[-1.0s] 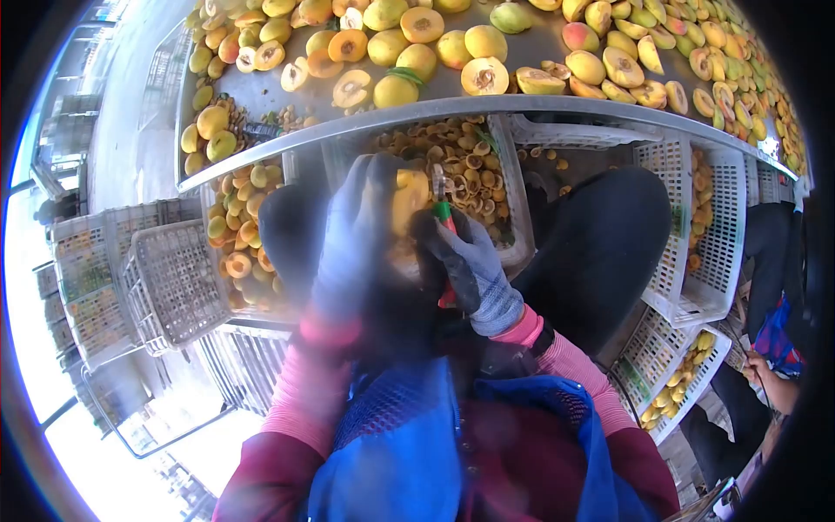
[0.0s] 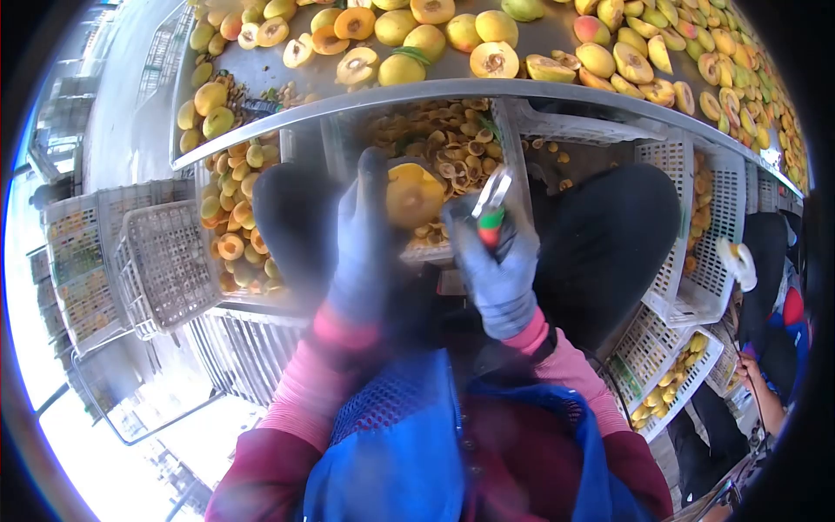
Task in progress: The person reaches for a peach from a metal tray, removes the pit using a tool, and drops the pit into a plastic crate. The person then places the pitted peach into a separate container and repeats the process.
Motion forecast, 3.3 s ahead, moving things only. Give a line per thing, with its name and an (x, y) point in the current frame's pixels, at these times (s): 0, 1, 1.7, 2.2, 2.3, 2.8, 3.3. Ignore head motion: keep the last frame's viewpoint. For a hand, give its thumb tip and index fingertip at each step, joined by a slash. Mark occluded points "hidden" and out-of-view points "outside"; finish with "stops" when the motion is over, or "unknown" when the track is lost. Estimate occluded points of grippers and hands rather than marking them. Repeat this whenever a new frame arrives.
pitting tool with red and green handle: (489, 224) (448, 237) (448, 231) (448, 254) (465, 250) (444, 238) (466, 205)
yellow peach half: (414, 194) (431, 196) (451, 195) (433, 202) (411, 213) hidden hidden
yellow peach half: (357, 67) (357, 67) (357, 67) (357, 67) (357, 67) (357, 67) (422, 123)
peach pit: hidden (434, 207) (433, 215) (432, 220) (449, 216) hidden hidden
left hand: (422, 185)/(398, 152) (394, 178)/(427, 175) (435, 180)/(448, 178) (420, 193)/(435, 195) (407, 209)/(389, 180) (281, 114)/(260, 113) (432, 125)/(405, 100)
right hand: (441, 230)/(451, 211) (437, 239)/(447, 225) (442, 245)/(432, 242) (461, 230)/(462, 275) (472, 224)/(468, 272) (448, 205)/(436, 226) (450, 210)/(450, 195)

